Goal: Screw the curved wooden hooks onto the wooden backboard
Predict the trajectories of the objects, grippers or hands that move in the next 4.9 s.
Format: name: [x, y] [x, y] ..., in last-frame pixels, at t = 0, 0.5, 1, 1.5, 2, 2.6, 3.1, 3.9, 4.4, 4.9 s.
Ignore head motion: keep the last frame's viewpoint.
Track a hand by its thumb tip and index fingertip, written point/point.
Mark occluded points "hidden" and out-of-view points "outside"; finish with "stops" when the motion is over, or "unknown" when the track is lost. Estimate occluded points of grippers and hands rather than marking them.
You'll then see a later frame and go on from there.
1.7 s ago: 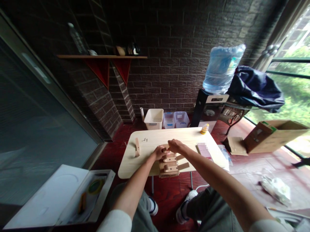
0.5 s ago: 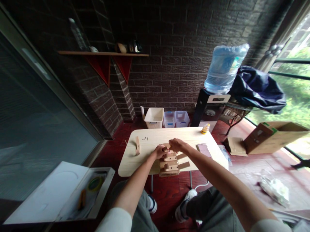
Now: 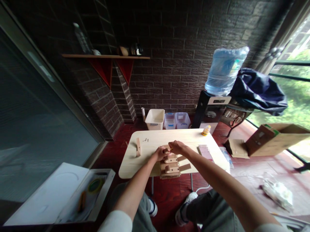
small yellow and black screwdriver: [170, 148] [174, 148] [177, 147] [181, 147] [196, 155] [193, 154] [191, 154] [192, 156] [192, 154] [191, 153]
right hand: [171, 151]/[171, 147] [169, 152]/[171, 148] [169, 152]/[172, 149] [178, 148]/[177, 147] [197, 159]/[195, 155] [193, 158]/[193, 158] [190, 156]/[192, 155] [194, 160]/[194, 157] stops

